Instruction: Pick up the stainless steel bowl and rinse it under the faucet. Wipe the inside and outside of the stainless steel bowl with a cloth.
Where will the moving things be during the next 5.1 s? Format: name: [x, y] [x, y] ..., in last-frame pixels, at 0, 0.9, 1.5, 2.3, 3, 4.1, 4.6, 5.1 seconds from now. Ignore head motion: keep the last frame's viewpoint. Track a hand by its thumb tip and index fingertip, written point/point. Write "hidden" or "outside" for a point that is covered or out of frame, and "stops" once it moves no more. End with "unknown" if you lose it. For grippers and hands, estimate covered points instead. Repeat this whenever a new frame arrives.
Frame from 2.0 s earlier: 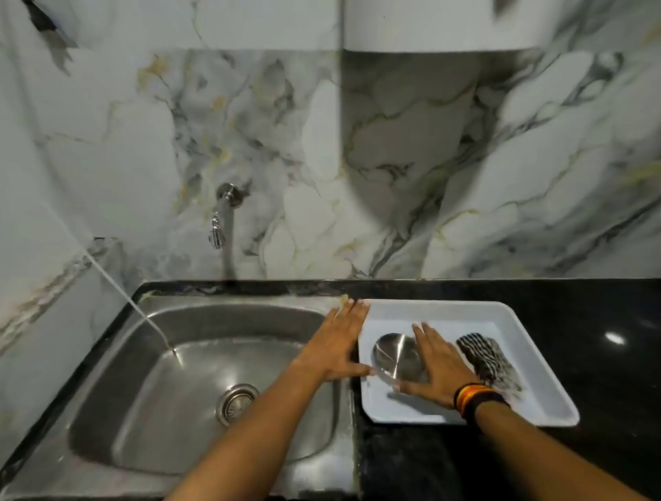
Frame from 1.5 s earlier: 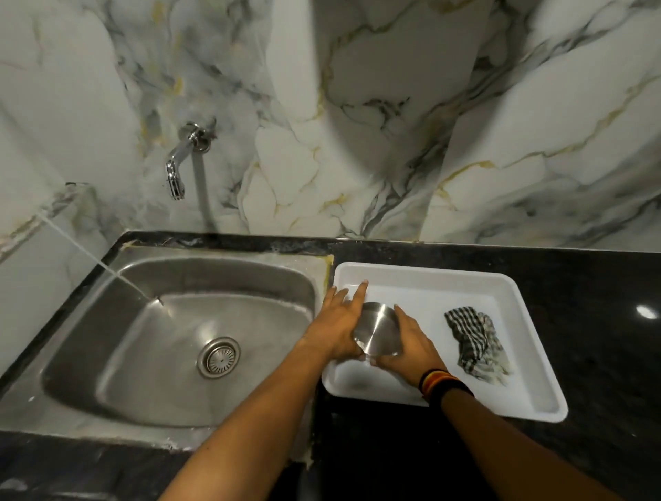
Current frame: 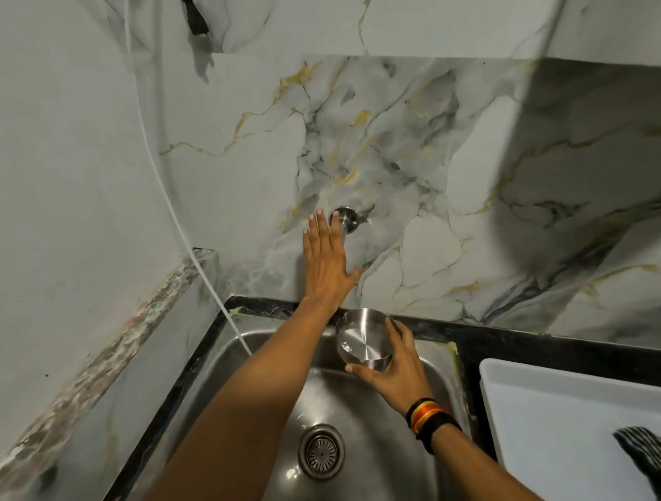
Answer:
stainless steel bowl: [365, 338] [345, 318] [360, 308] [368, 346] [386, 387] [388, 425] [400, 384] [405, 403]
left hand: [363, 266]/[330, 216] [361, 261]/[335, 222] [360, 261]/[334, 221] [368, 258]/[333, 226] [374, 276]/[356, 230] [377, 279]/[357, 229] [408, 412]/[359, 327] [408, 454]/[405, 335]
right hand: [347, 367]/[385, 313] [324, 344]/[359, 296] [340, 331]/[379, 291] [352, 373]/[382, 322] [415, 410]/[378, 377] [410, 466]/[392, 420] [395, 415]/[422, 353] [462, 411]/[480, 374]

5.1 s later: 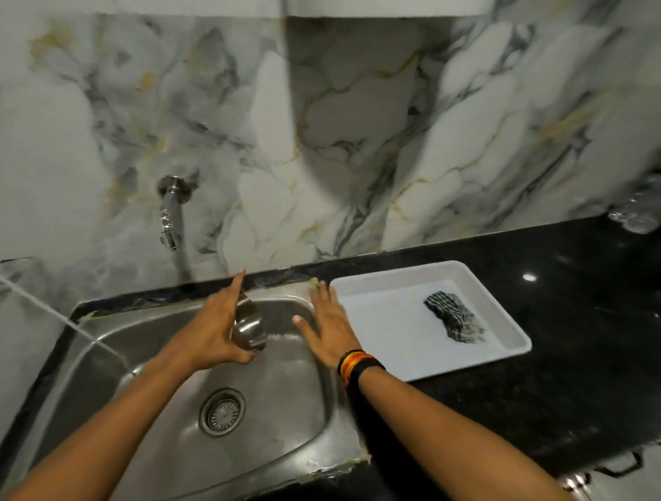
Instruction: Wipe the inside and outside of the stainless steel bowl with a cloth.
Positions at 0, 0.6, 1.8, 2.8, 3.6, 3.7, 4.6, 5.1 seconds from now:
stainless steel bowl: [248, 323] [275, 343] [242, 309] [252, 314] [230, 288] [233, 284] [232, 280] [255, 272]
black and white checkered cloth: [454, 316] [447, 311] [247, 300] [282, 334] [289, 284] [274, 304] [274, 304] [284, 311]
left hand: [259, 361]/[242, 271] [277, 368]/[275, 286] [271, 344]/[212, 262] [283, 349]/[223, 264] [242, 305]/[177, 256] [246, 299]/[185, 253] [243, 303]/[176, 242] [245, 295]/[176, 258]
right hand: [297, 315]/[313, 285] [435, 327]/[431, 304] [247, 308]/[223, 285] [268, 323]/[272, 320] [290, 270]/[275, 249] [274, 275]/[262, 254] [276, 275]/[255, 248] [280, 267]/[292, 256]

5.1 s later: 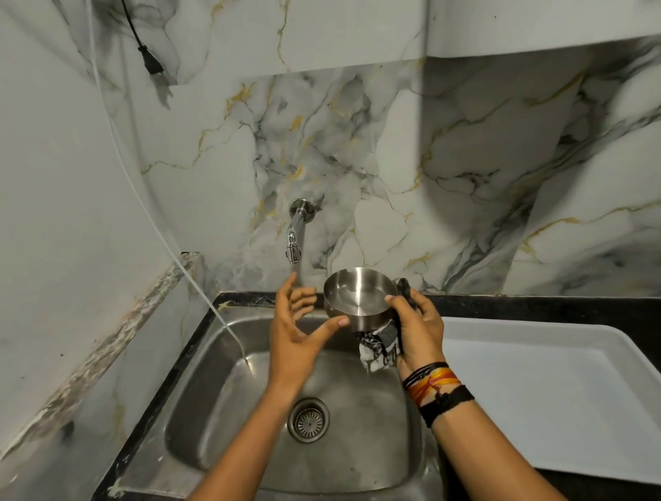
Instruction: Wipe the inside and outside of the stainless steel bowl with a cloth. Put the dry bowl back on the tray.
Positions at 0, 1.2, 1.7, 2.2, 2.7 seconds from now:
stainless steel bowl: [360, 299] [322, 309] [304, 300] [379, 309] [499, 358]
black and white checkered cloth: [381, 341] [361, 325] [346, 325] [472, 339] [597, 380]
left hand: [348, 321]/[296, 275] [338, 340]/[283, 274] [331, 332]/[263, 269] [405, 341]/[334, 272] [531, 401]/[450, 314]
right hand: [385, 299]/[398, 289] [373, 308]/[364, 274] [358, 333]/[341, 293] [496, 324]/[485, 295] [568, 399]/[587, 377]

